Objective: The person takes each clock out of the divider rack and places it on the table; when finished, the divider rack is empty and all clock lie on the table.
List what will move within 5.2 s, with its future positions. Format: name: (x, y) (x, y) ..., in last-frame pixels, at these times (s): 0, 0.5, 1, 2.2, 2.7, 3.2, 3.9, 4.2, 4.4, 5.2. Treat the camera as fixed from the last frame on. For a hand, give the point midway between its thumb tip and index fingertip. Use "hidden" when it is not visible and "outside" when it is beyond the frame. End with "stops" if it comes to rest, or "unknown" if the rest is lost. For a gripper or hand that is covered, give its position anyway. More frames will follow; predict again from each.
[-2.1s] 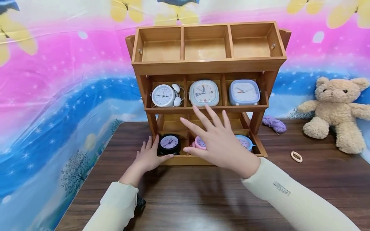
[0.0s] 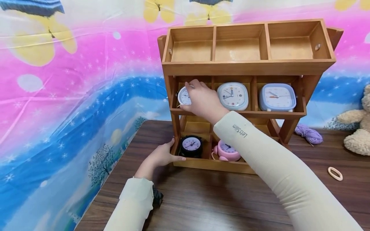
white twin-bell alarm clock: (188, 96) (187, 94) (188, 92) (187, 128) (190, 157) (188, 175) (186, 178) stops
right hand: (179, 96) (178, 91) (179, 89) (177, 125) (180, 152) (177, 169) (176, 173) stops

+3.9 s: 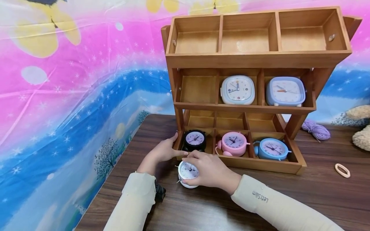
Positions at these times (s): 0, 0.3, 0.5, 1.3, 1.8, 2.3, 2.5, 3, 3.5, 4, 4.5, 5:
right hand: (180, 168) (180, 167) (180, 167) (180, 167) (185, 135) (200, 105) (209, 96) (220, 91) (220, 90) (221, 89) (219, 85) (219, 88)

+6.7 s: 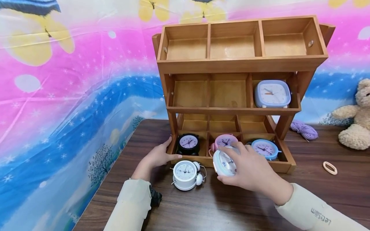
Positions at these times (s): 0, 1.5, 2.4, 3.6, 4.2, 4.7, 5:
pale mint rounded square clock: (227, 162) (226, 179) (226, 181) (230, 182) stops
right hand: (212, 160) (213, 177) (213, 179) (233, 120) (256, 88) (260, 89) (259, 90)

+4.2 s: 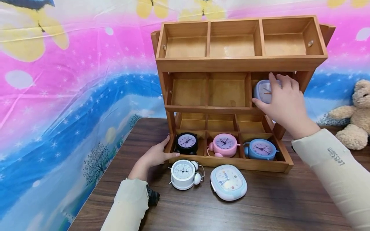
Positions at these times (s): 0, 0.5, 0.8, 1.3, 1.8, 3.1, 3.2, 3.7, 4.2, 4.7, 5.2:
periwinkle square clock: (269, 92) (268, 92) (268, 92) (268, 92) (269, 89) (276, 116) (276, 119) (277, 143) (274, 165) (271, 173) (269, 177)
right hand: (255, 87) (259, 88) (258, 89) (258, 89) (259, 86) (263, 112) (263, 116) (262, 139) (258, 160) (256, 170) (254, 173)

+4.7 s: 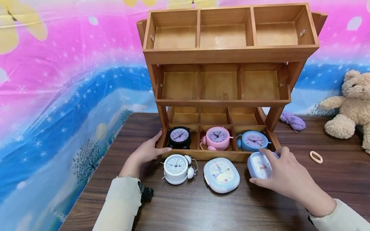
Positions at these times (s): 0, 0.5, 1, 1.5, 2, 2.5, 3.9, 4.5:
periwinkle square clock: (262, 166) (260, 170) (259, 170) (256, 171) (252, 168) stops
right hand: (248, 163) (246, 166) (245, 168) (244, 168) (243, 163) (222, 143) (173, 133) (170, 135)

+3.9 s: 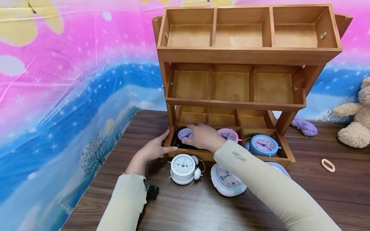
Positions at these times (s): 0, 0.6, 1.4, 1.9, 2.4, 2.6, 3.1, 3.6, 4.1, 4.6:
black twin-bell alarm clock: (186, 136) (185, 136) (185, 136) (186, 130) (189, 127) (188, 129) (185, 144) (184, 166) (183, 189) (179, 202)
right hand: (181, 133) (178, 134) (177, 133) (178, 129) (180, 125) (180, 127) (176, 141) (176, 163) (174, 186) (169, 199)

